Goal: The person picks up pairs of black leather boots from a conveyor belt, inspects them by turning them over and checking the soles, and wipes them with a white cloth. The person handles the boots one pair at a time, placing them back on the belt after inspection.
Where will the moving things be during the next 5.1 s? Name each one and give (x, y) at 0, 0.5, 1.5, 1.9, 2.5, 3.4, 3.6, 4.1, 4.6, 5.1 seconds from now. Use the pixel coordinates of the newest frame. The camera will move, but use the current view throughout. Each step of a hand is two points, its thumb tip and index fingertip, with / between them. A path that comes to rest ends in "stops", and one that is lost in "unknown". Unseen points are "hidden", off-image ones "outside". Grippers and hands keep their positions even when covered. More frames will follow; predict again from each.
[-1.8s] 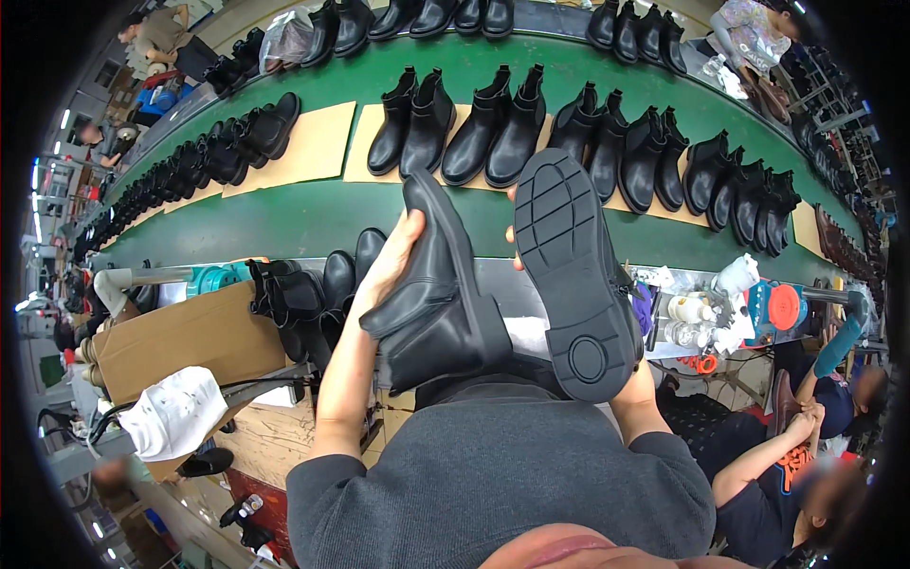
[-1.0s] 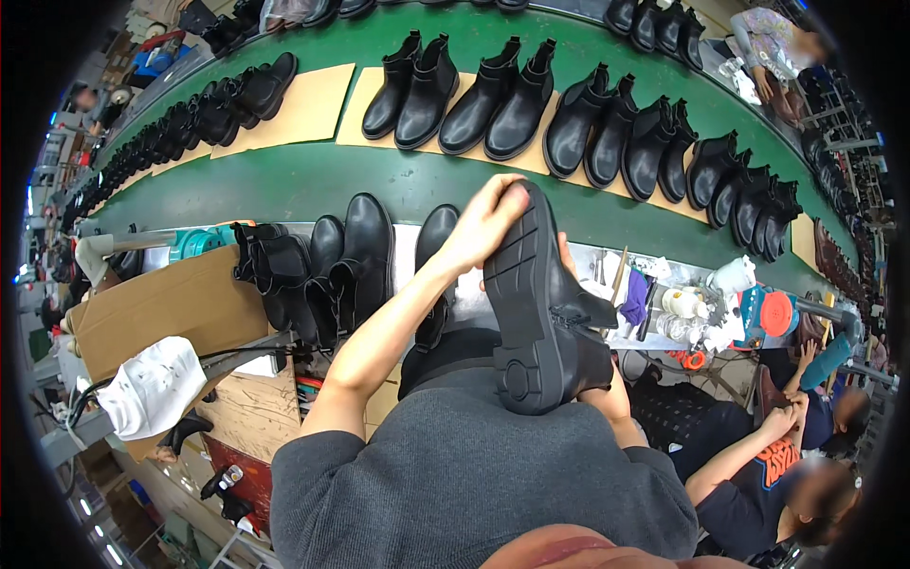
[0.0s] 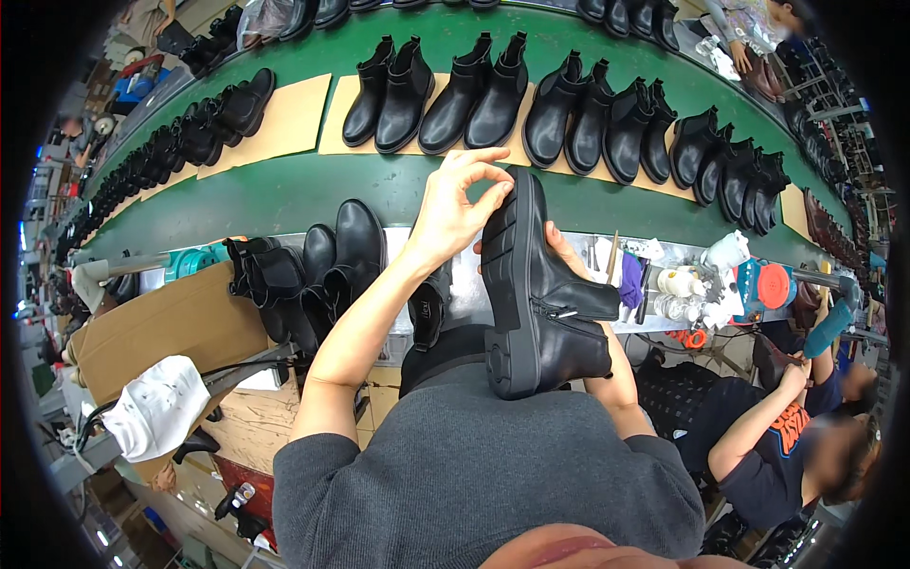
black leather ankle boot: (428, 296) (428, 296) (409, 193) (320, 127) (263, 89) (263, 107) stops
black leather ankle boot: (537, 289) (552, 276) (332, 227) (283, 195) (299, 89) (289, 90) stops
black leather ankle boot: (367, 95) (367, 95) (367, 95) (367, 95) (367, 95) (346, 95) (377, 74) (499, 254) (505, 212) (516, 190)
black leather ankle boot: (404, 97) (404, 97) (404, 97) (404, 97) (404, 97) (380, 99) (396, 112) (460, 265) (489, 252) (496, 242)
left hand: (508, 190)/(508, 179) (395, 206)/(403, 196) (360, 248)/(371, 236) (260, 214)/(272, 198) (276, 95)/(270, 104) (358, 89)/(359, 78) (396, 101)/(395, 93) (467, 247)/(469, 223) (389, 223)/(446, 235) (407, 201)/(456, 211)
right hand: (552, 221)/(503, 227) (575, 204)/(511, 215) (535, 221)/(534, 217) (523, 262)/(524, 279) (535, 265)/(538, 300) (528, 253)/(524, 281) (555, 220)/(543, 235) (515, 241)/(518, 225) (528, 229)/(507, 243) (537, 220)/(503, 230)

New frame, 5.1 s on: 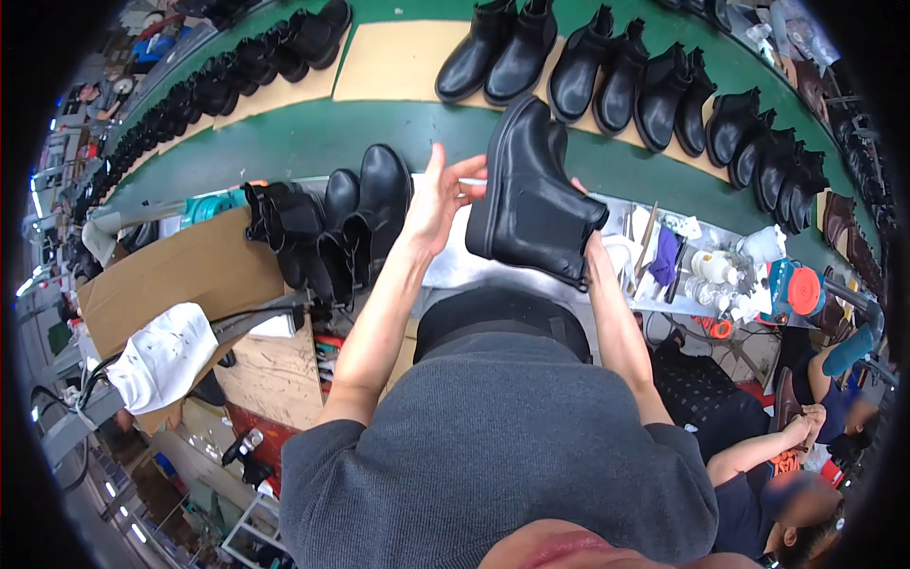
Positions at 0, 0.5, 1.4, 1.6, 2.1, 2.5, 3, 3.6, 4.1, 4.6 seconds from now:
black leather ankle boot: (555, 145) (563, 149) (536, 201) (539, 203) (539, 211) (548, 159) (548, 160) (564, 135) (480, 104) (561, 152)
black leather ankle boot: (529, 196) (510, 166) (496, 218) (494, 216) (493, 218) (491, 158) (493, 158) (541, 180) (510, 156) (473, 152)
left hand: (435, 146)/(488, 161) (490, 155)/(461, 151) (509, 178)/(481, 155) (489, 199)/(474, 182) (463, 202)/(463, 213) (471, 161)/(458, 143) (452, 149)/(460, 139) (457, 131)/(496, 141) (467, 144)/(513, 147) (458, 149)/(487, 139)
right hand: (575, 179)/(537, 186) (568, 166)/(573, 145) (547, 197)/(541, 201) (545, 197)/(538, 203) (542, 201)/(546, 203) (551, 170)/(570, 145) (565, 159)/(576, 146) (587, 169)/(553, 169) (593, 129)/(565, 126) (588, 144)/(557, 136)

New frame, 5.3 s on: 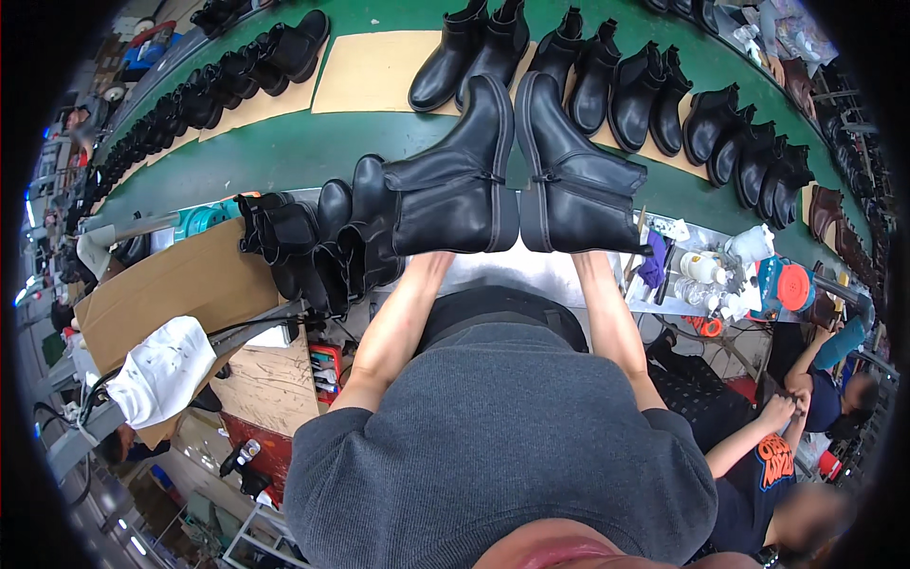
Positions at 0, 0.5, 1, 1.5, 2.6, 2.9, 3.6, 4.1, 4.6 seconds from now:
black leather ankle boot: (572, 174) (561, 140) (527, 84) (519, 187) (557, 233) (566, 240) (568, 242) (599, 193) (526, 214)
black leather ankle boot: (455, 178) (483, 134) (471, 87) (471, 177) (454, 219) (451, 235) (463, 237) (440, 196) (434, 203)
left hand: (452, 164)/(476, 157) (454, 149)/(467, 118) (436, 112)/(464, 130) (439, 180)/(470, 171) (482, 175)/(473, 146) (475, 162)/(452, 157) (497, 187)/(493, 168) (430, 113)/(503, 103) (465, 167)/(432, 135)
right hand: (585, 163)/(550, 154) (593, 139)/(566, 130) (568, 108)/(549, 117) (553, 198)/(536, 182) (548, 190)/(553, 149) (553, 177)/(550, 163) (548, 182)/(532, 180) (605, 112)/(562, 96) (527, 167)/(534, 158)

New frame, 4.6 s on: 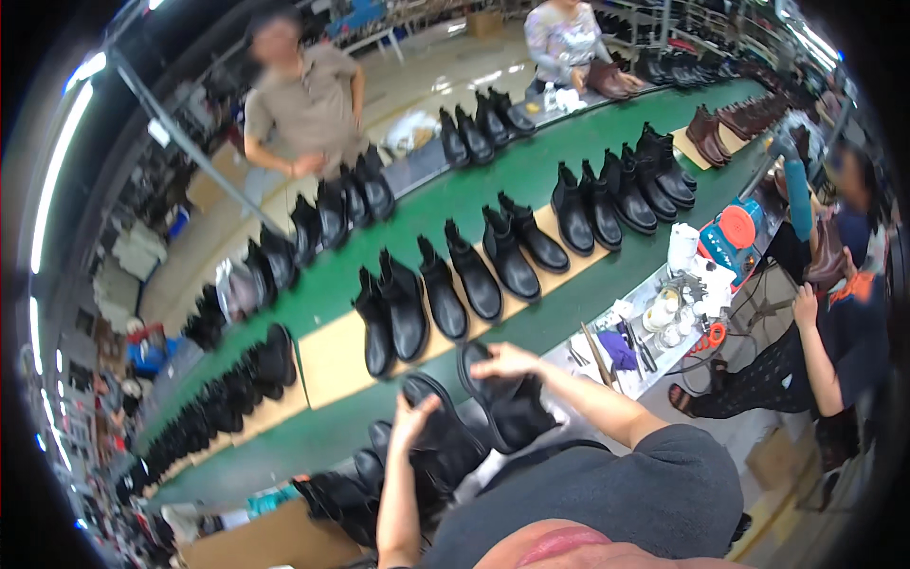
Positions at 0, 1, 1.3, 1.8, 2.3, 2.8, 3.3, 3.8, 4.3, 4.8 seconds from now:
black leather ankle boot: (508, 398) (486, 406) (449, 396) (316, 342) (317, 332) (317, 332) (317, 332) hidden hidden hidden
black leather ankle boot: (444, 431) (451, 422) (418, 393) (298, 351) (298, 346) (298, 346) (298, 346) hidden hidden hidden
left hand: (438, 399)/(407, 387) (477, 424)/(474, 423) (415, 422)/(411, 426) (295, 349)/(283, 356) (341, 397)/(307, 390) (504, 551)/(501, 556) (501, 558)/(503, 555) (517, 562)/(517, 560) (617, 524)/(620, 525) (600, 566)/(603, 565)
right hand: (474, 372)/(481, 359) (496, 389)/(512, 389) (494, 380)/(486, 380) (533, 434)/(520, 395) (543, 420)/(519, 380) (537, 416)/(508, 385) (541, 499)/(532, 488) (582, 489)/(577, 479) (539, 496)/(531, 492) (506, 541)/(498, 542)

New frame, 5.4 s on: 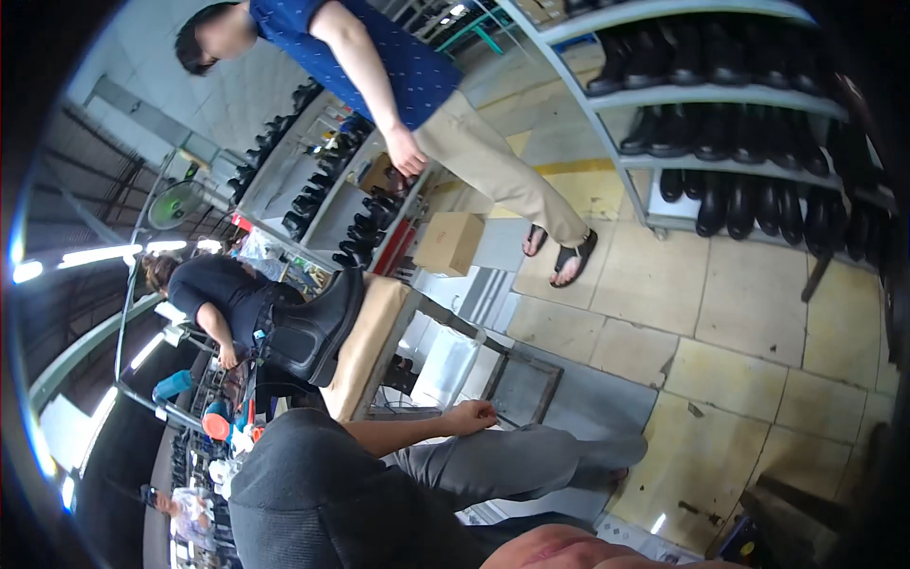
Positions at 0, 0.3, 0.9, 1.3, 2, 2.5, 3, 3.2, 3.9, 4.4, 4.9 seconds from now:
small container with brush: hidden hidden (665, 544) hidden outside outside hidden hidden hidden hidden hidden
left hand: (495, 422)/(491, 417) (481, 420)/(481, 421) (548, 414)/(555, 407) unknown
right hand: (757, 535)/(763, 540) (707, 568)/outside (679, 554)/(687, 537) unknown

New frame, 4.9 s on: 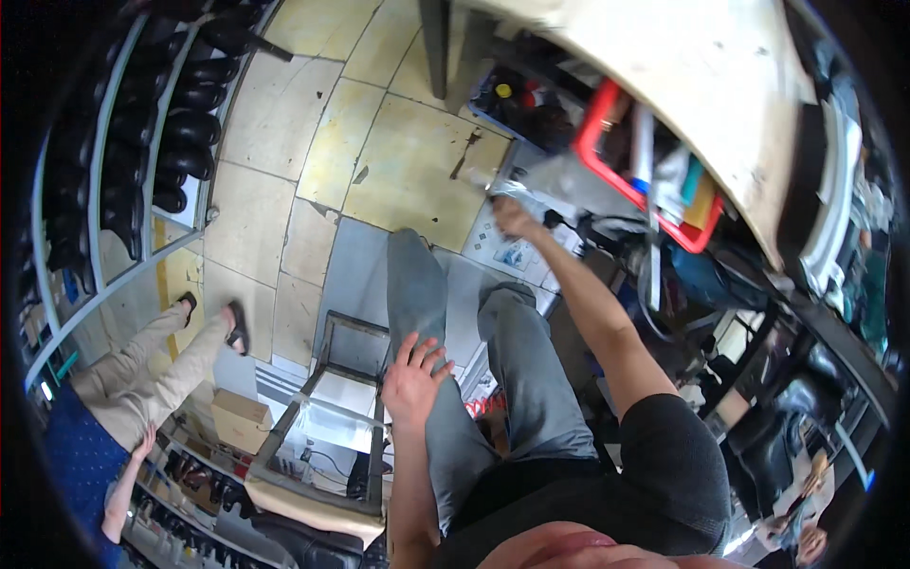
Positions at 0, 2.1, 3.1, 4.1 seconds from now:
black leather ankle boot: hidden (775, 422) (666, 501) (730, 498)
black leather ankle boot: hidden (752, 426) (718, 517) (690, 500)
small clear bottle: (503, 195) (626, 510) hidden hidden
left hand: (387, 366)/(414, 336) (770, 436)/(778, 421) (721, 518)/(730, 508) (723, 478)/(697, 492)
right hand: (497, 216)/(497, 206) (629, 511)/(620, 510) (686, 503)/(690, 496) (687, 549)/(685, 529)

